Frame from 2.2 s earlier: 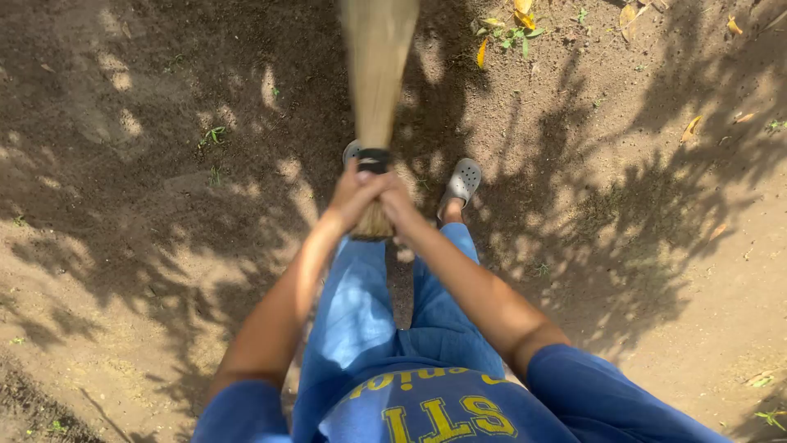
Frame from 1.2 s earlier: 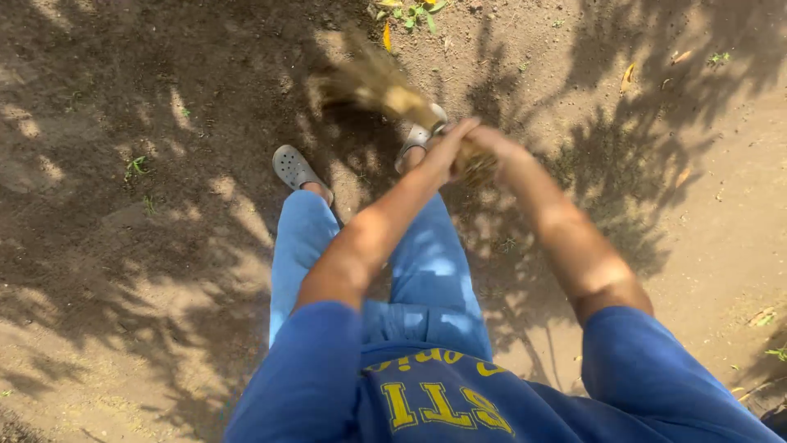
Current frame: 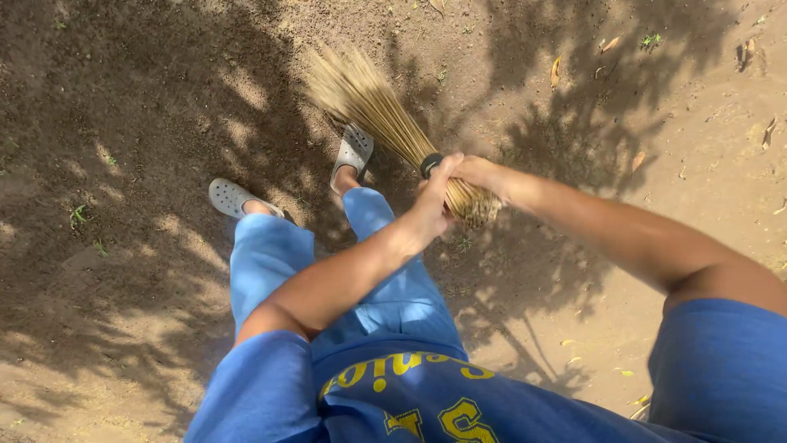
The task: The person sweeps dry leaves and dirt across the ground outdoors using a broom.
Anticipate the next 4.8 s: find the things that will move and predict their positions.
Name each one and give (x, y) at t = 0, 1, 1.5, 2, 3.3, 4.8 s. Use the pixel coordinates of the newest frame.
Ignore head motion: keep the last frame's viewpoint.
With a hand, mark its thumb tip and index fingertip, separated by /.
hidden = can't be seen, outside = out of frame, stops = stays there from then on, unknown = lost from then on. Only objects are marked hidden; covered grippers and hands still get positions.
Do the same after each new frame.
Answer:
straw stick broom: (391, 128) outside (521, 53) (573, 153) (655, 132) (709, 225)
left hand: (458, 157)/(465, 163) outside (493, 80)/(474, 91) (555, 198)/(523, 167) (639, 194)/(613, 150) (702, 235)/(674, 215)
right hand: (444, 169)/(436, 183) outside (485, 69)/(464, 58) (544, 180)/(542, 176) (628, 186)/(631, 165) (691, 233)/(673, 229)

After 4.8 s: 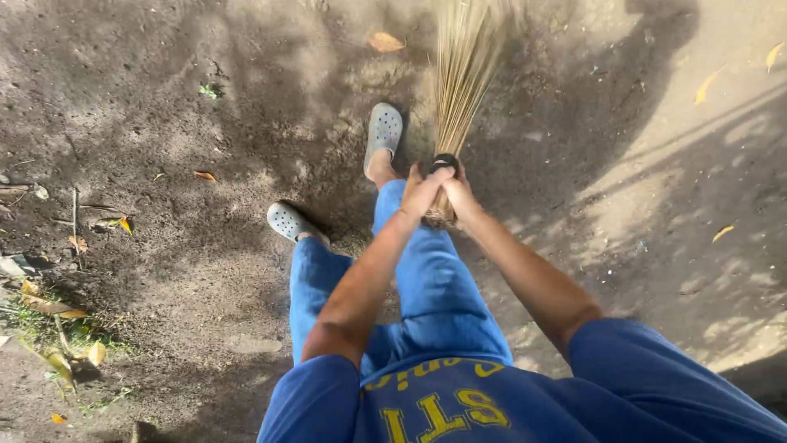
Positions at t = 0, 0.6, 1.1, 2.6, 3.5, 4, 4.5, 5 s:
straw stick broom: (457, 105) (356, 113) (388, 93) outside outside outside outside outside
left hand: (443, 174)/(419, 164) (403, 173)/(393, 164) (412, 168)/(402, 162) outside outside outside outside outside
right hand: (440, 175)/(443, 163) (397, 182)/(391, 161) (405, 172)/(399, 155) outside outside outside outside outside

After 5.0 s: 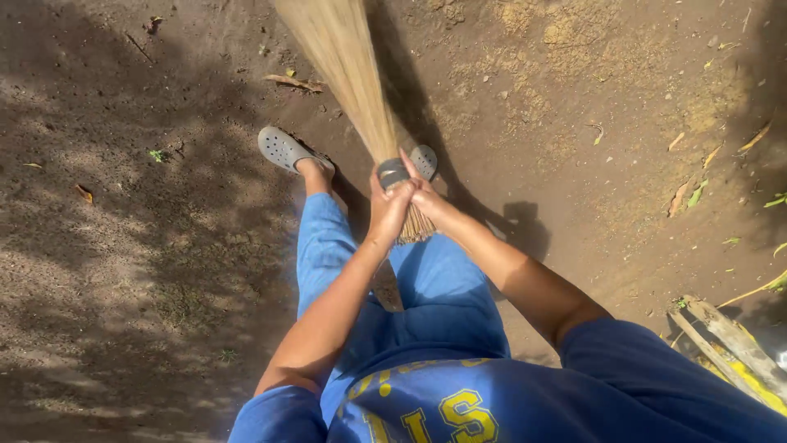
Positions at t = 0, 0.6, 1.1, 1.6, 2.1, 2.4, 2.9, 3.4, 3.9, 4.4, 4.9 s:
straw stick broom: (366, 108) (215, 112) (286, 114) (164, 136) (246, 142) (286, 172) (337, 171) (398, 149) (494, 172) (419, 126) (315, 75)
left hand: (413, 184)/(381, 163) (276, 181)/(241, 162) (321, 201)/(300, 183) (224, 203)/(206, 184) (276, 219)/(280, 200) (312, 238)/(299, 219) (369, 244)/(368, 224) (441, 188)/(417, 182) (531, 241)/(482, 212) (477, 179)/(450, 163) (335, 128)/(327, 128)
right hand: (395, 191)/(400, 149) (266, 197)/(264, 149) (324, 206)/(320, 192) (229, 215)/(219, 181) (289, 217)/(284, 211) (311, 248)/(306, 233) (360, 249)/(357, 244) (436, 187)/(427, 190) (509, 239)/(503, 238) (460, 172)/(453, 160) (346, 126)/(353, 96)

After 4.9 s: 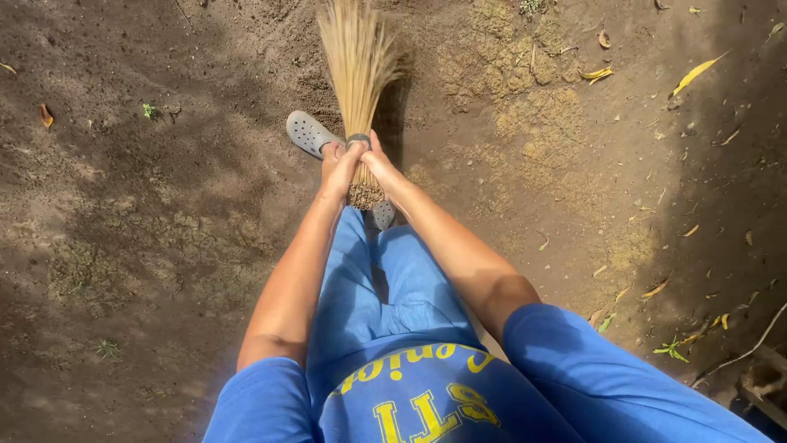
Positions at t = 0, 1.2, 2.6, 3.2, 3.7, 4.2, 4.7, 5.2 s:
straw stick broom: (358, 98) outside outside outside outside outside outside outside
left hand: (361, 144)/(347, 145) outside outside outside outside outside outside outside
right hand: (365, 149)/(377, 129) outside outside outside outside outside outside outside

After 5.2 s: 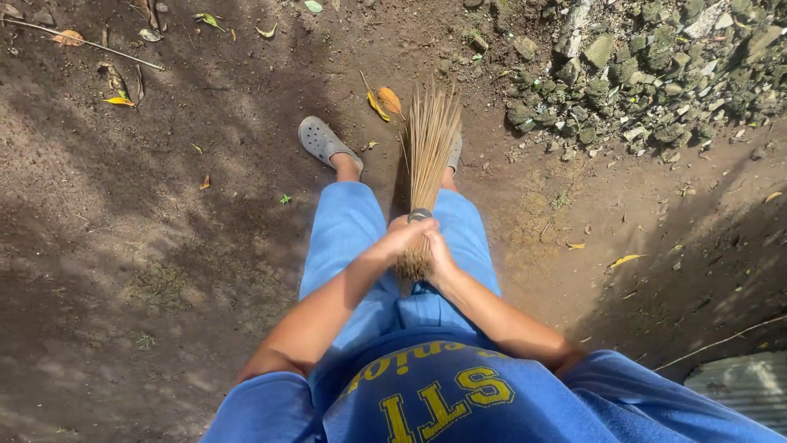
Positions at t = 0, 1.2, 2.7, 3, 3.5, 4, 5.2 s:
straw stick broom: (427, 175) (329, 79) (254, 59) outside (146, 70) (92, 151) outside
left hand: (433, 224)/(430, 224) (350, 142)/(340, 136) (277, 28)/(312, 25) outside (160, 44)/(175, 40) (119, 139)/(145, 135) outside
right hand: (422, 226)/(409, 225) (343, 146)/(332, 138) (310, 65)/(312, 77) outside (237, 99)/(227, 90) (174, 159)/(169, 142) outside

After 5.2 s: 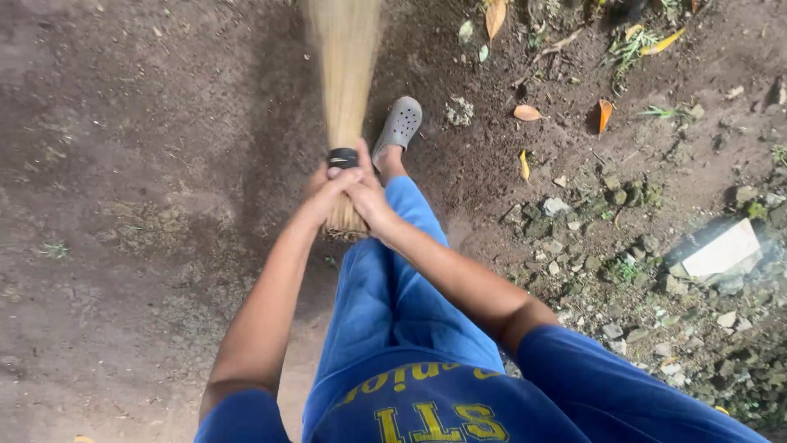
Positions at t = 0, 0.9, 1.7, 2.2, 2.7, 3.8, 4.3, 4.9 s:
straw stick broom: (346, 105) outside outside outside outside outside outside outside
left hand: (355, 171)/(353, 164) (395, 22)/(393, 36) outside outside outside outside outside outside
right hand: (335, 171)/(356, 138) (381, 41)/(374, 22) outside outside outside outside outside outside

